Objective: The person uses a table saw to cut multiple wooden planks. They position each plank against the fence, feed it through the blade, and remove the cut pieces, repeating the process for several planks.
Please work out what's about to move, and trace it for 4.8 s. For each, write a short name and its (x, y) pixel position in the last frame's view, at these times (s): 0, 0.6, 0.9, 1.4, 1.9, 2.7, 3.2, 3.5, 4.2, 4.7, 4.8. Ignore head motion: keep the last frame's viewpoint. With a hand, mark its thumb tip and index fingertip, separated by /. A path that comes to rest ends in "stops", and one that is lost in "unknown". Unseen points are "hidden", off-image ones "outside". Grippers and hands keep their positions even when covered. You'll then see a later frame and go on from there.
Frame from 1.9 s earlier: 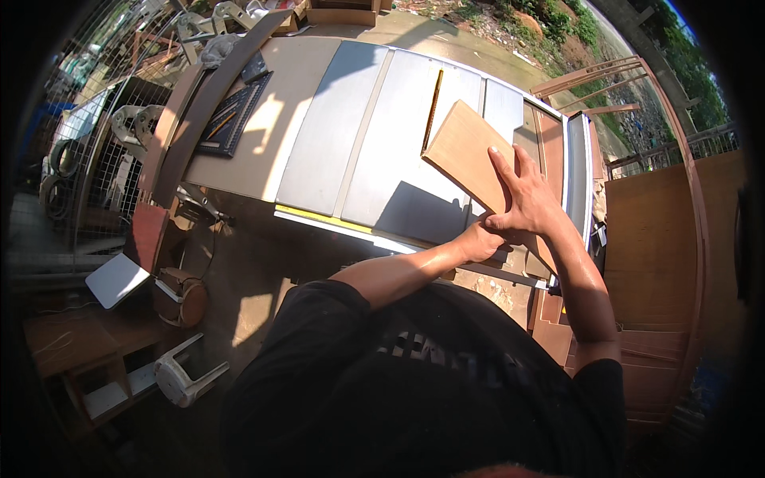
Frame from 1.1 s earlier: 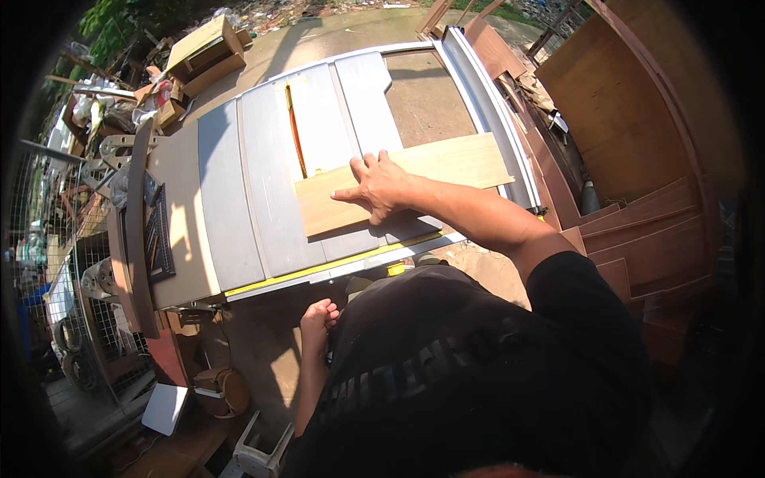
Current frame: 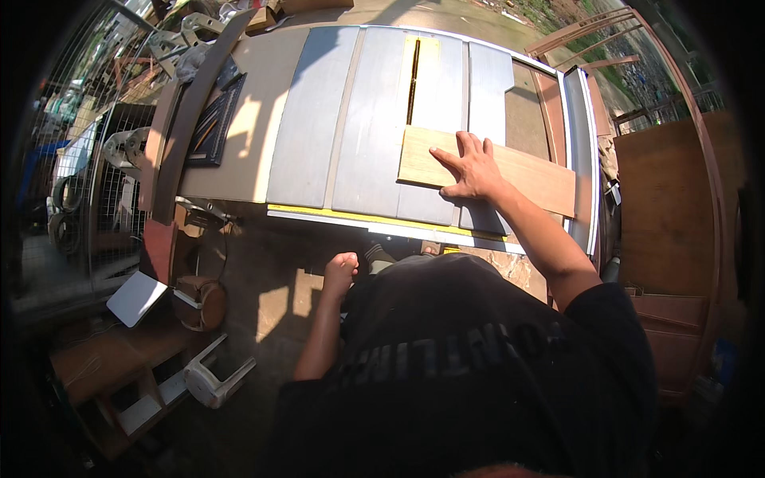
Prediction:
left hand: (355, 255)/(357, 257) (352, 256)/(354, 259) (356, 245)/(357, 249) (370, 253)/(369, 255) (377, 257)/(373, 260) (380, 254)/(377, 257) (392, 245)/(389, 247) (394, 242)/(391, 245) (379, 252)/(376, 254) (382, 242)/(379, 248) (387, 239)/(383, 244)

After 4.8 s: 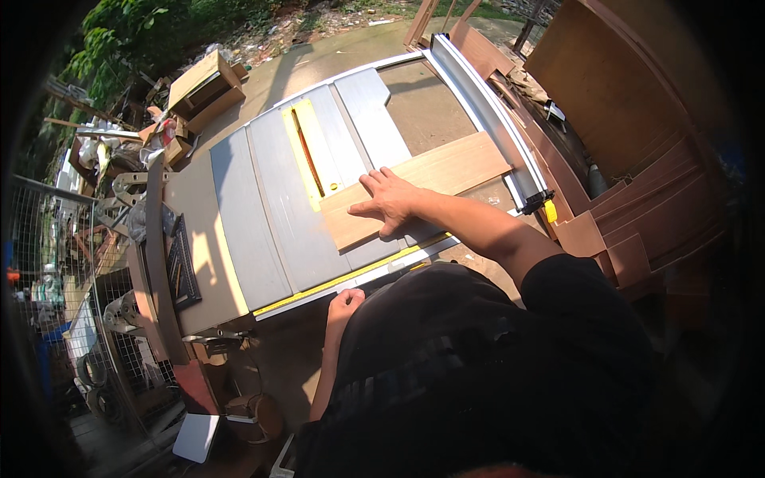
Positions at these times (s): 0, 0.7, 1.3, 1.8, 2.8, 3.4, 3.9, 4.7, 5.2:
rectangular wooden plank: (416, 188) (429, 85) (385, 172) (375, 190) (336, 262) (305, 254) (265, 242) stops
left hand: (360, 291)/(361, 295) (399, 144)/(356, 123) (339, 202)/(319, 209) (319, 220)/(307, 227) (311, 260)/(294, 272) (298, 248)/(278, 234) (288, 263)/(271, 218) (275, 272)/(265, 231) (278, 270)/(269, 231)
right hand: (387, 232)/(351, 210) (532, 65)/(428, 8) (434, 165)/(407, 149) (412, 189)/(386, 168) (426, 235)/(424, 237) (392, 256)/(401, 244) (346, 252)/(354, 238) (412, 272)/(423, 271) (416, 273)/(422, 277)

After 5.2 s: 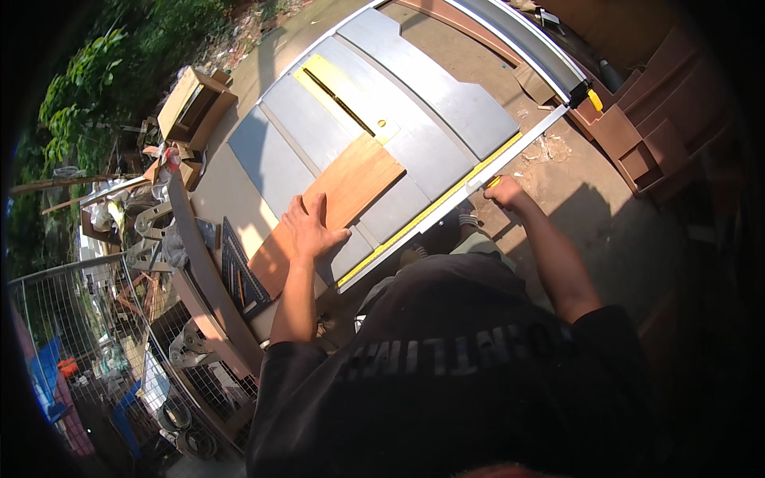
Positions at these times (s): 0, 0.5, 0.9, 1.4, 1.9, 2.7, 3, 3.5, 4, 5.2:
rectangular wooden plank: (326, 212) (357, 205) (409, 67) (429, 72) (461, 96) (470, 113) (471, 115) (474, 112) (479, 113) (448, 180)
left hand: (345, 233)/(322, 194) (377, 243)/(340, 198) (466, 161)/(366, 86) (470, 107)/(462, 87) (439, 247)/(452, 255) (403, 311)/(403, 308) (414, 274)/(407, 269) (459, 179)/(444, 166) (491, 153)/(466, 100) (430, 150)/(420, 172)
right hand: (485, 194)/(492, 197) (501, 215)/(516, 213) (448, 192)/(393, 70) (449, 117)/(378, 74) (470, 135)/(420, 131) (471, 167)/(425, 138) (461, 164)/(420, 141) (515, 112)/(520, 116) (534, 92)/(525, 93) (523, 118)/(508, 102)

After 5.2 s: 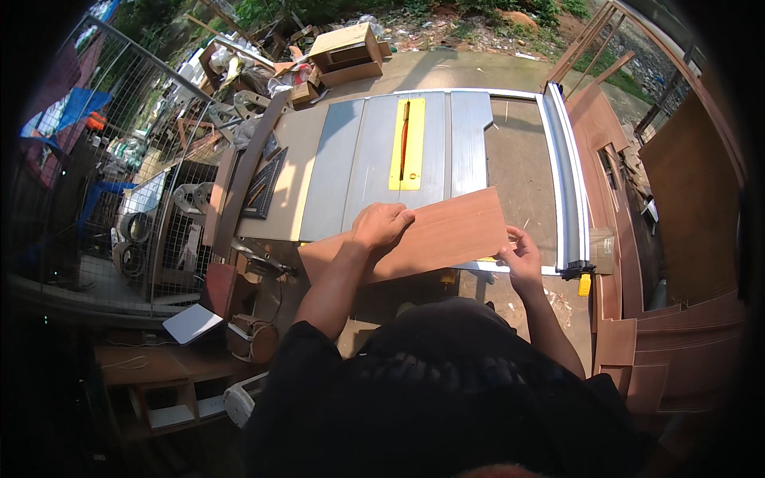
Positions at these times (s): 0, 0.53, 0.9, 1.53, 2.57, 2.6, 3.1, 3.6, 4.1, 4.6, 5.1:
rectangular wooden plank: (409, 240) (375, 236) (359, 211) (340, 183) (347, 165) (347, 165) (349, 159) stops
left hand: (412, 213)/(400, 222) (397, 208)/(387, 213) (383, 197)/(376, 186) (346, 208)/(360, 171) (347, 188)/(362, 152) (347, 187)/(362, 152) (349, 180)/(363, 146) (351, 180)/(365, 146) (351, 182)/(364, 145) (345, 181)/(361, 149) (345, 178)/(362, 146)
right hand: (501, 247)/(503, 228) (458, 266)/(467, 248) (429, 249)/(439, 236) (406, 205)/(412, 201) (409, 204)/(414, 200) (409, 204)/(414, 201) (409, 202)/(414, 199) (411, 202)/(415, 202) (368, 183)/(369, 174) (365, 177)/(367, 172) (364, 174)/(367, 171)

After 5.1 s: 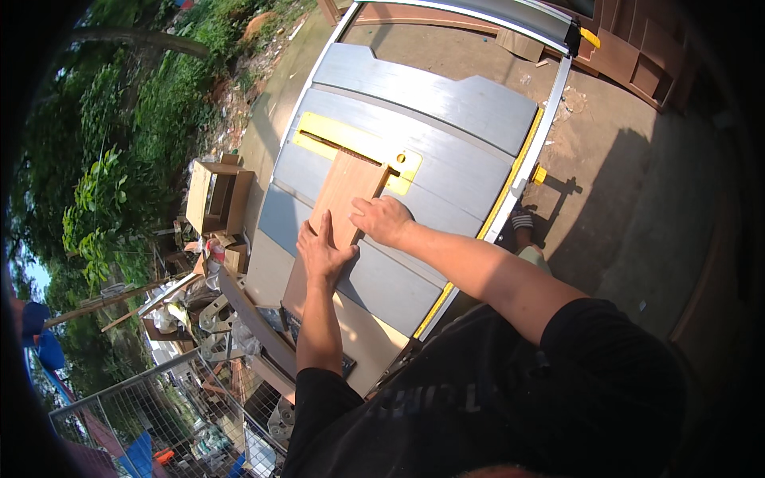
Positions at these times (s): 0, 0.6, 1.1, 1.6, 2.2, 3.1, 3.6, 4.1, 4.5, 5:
right hand: (362, 223)/(360, 219) (368, 214)/(362, 208) (367, 220)/(360, 213) (367, 226)/(365, 222) (374, 229)/(368, 221) (375, 226)/(374, 223) (375, 223)/(373, 221) (376, 224)/(370, 218) (377, 222)/(373, 218) (376, 223)/(376, 221)

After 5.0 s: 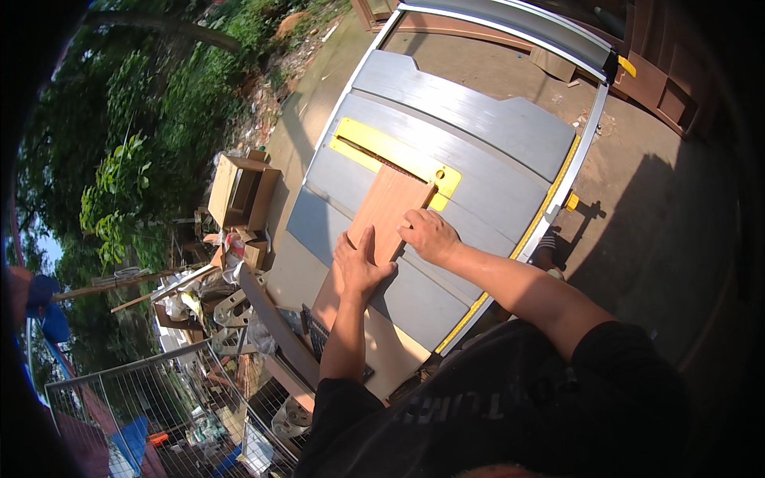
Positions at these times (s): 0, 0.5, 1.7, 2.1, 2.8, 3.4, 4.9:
rectangular wooden plank: (368, 241) (369, 241) (362, 244) (347, 240) (340, 241) (343, 247) (369, 247)
left hand: (393, 267)/(369, 226) (393, 268)/(368, 226) (388, 247)/(356, 213) (350, 226)/(324, 214) (348, 226)/(321, 213) (352, 232)/(326, 218) (399, 255)/(355, 223)
right hand: (409, 236)/(408, 234) (408, 236)/(408, 234) (553, 287)/(558, 276) (524, 281)/(523, 271) (441, 313)/(438, 280) (440, 318)/(436, 285) (361, 257)/(357, 222)

